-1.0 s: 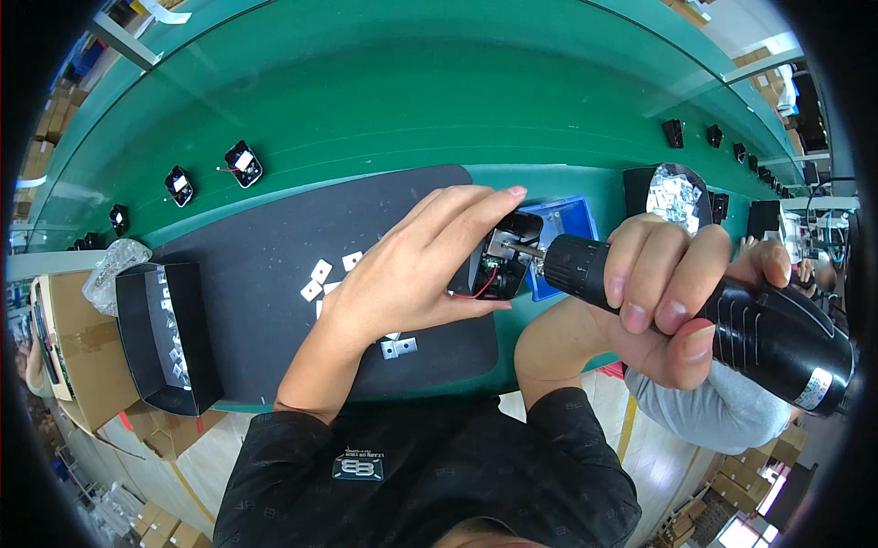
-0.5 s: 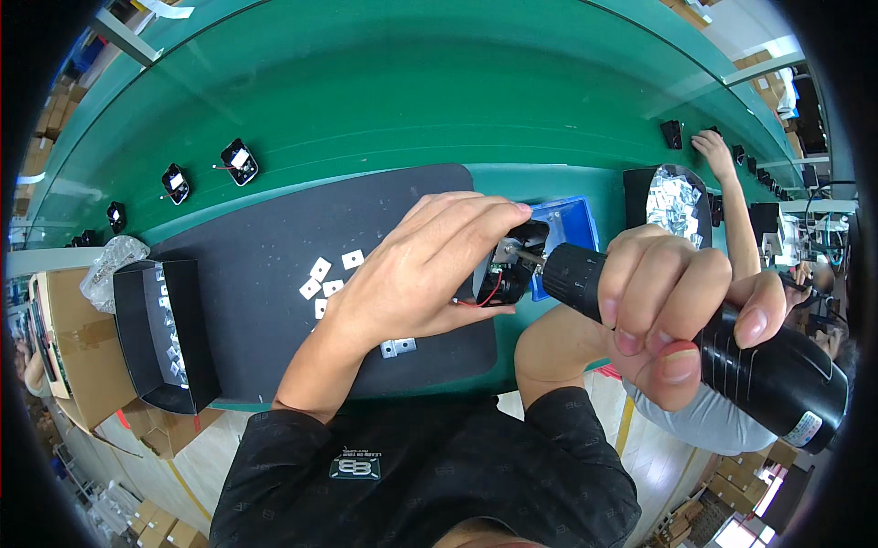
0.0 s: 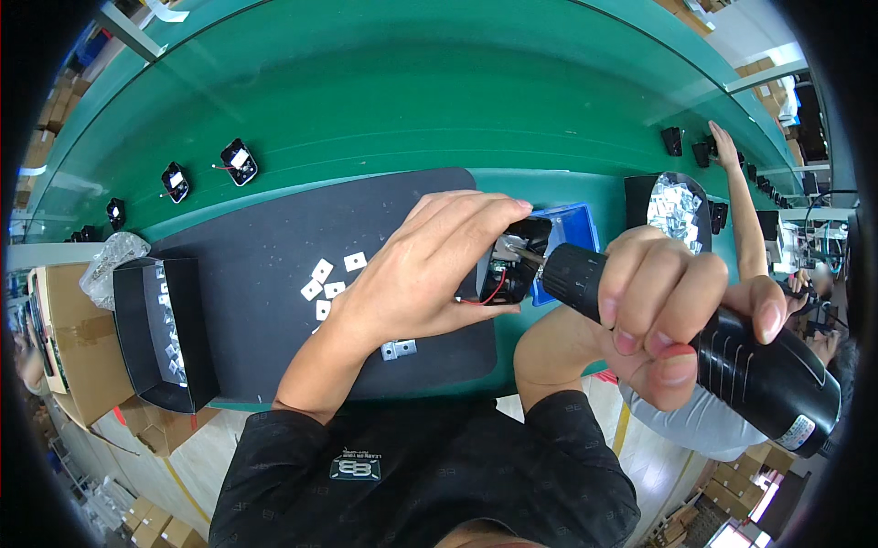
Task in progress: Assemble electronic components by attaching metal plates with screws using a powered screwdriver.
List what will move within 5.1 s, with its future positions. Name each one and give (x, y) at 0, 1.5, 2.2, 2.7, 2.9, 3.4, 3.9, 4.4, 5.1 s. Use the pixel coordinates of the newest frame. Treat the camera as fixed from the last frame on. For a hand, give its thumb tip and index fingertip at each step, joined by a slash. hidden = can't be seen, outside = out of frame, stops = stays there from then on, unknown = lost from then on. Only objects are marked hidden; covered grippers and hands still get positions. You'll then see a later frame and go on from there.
black electric screwdriver: (686, 329) (738, 298) (731, 321) (720, 300) (701, 280) (571, 371) (532, 426) (525, 377) (586, 358)
black electronic housing with red wire: (509, 262) (371, 158) stops
left hand: (503, 305)/(527, 206) (543, 332)/(554, 317) (487, 374)/(472, 324) (512, 384)/(478, 370) (487, 376)/(451, 360) (428, 393)/(409, 369) (397, 427)/(401, 409) (382, 395)/(388, 372) (382, 343)/(389, 341)
right hand: (665, 380)/(784, 319) (623, 343)/(724, 231) (643, 372)/(709, 234) (669, 334)/(705, 195) (693, 315)/(698, 184) (526, 388)/(570, 281) (477, 447)/(521, 353) (466, 409)/(488, 313) (523, 388)/(557, 299)

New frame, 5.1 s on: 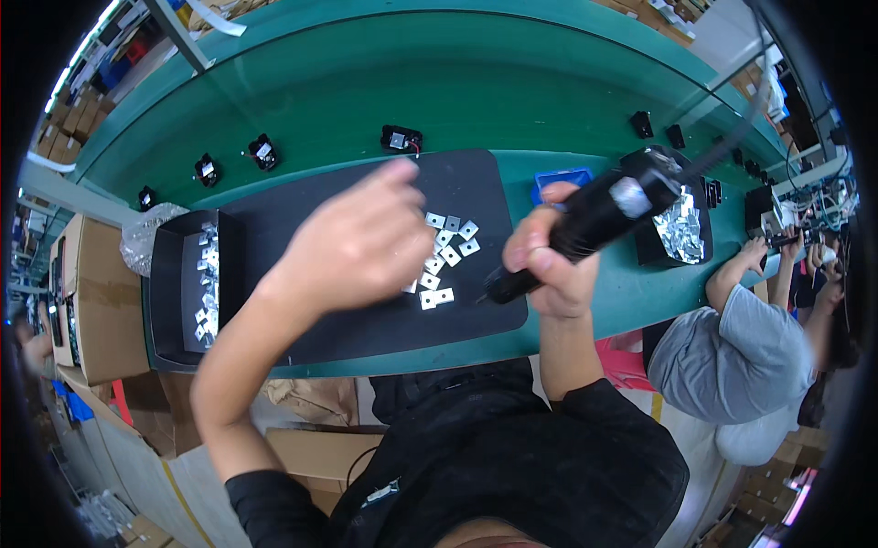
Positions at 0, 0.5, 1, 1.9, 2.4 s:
black electric screwdriver: (579, 230) (609, 229) (580, 218) (558, 245) (534, 209)
left hand: (408, 244)/(414, 235) (284, 401)/(291, 402) (391, 398)/(383, 393) (376, 371)/(364, 362) (571, 459)/(581, 450)
right hand: (530, 259)/(544, 190) (584, 236)/(603, 186) (557, 254)/(564, 205) (515, 278)/(518, 224) (497, 244)/(495, 209)

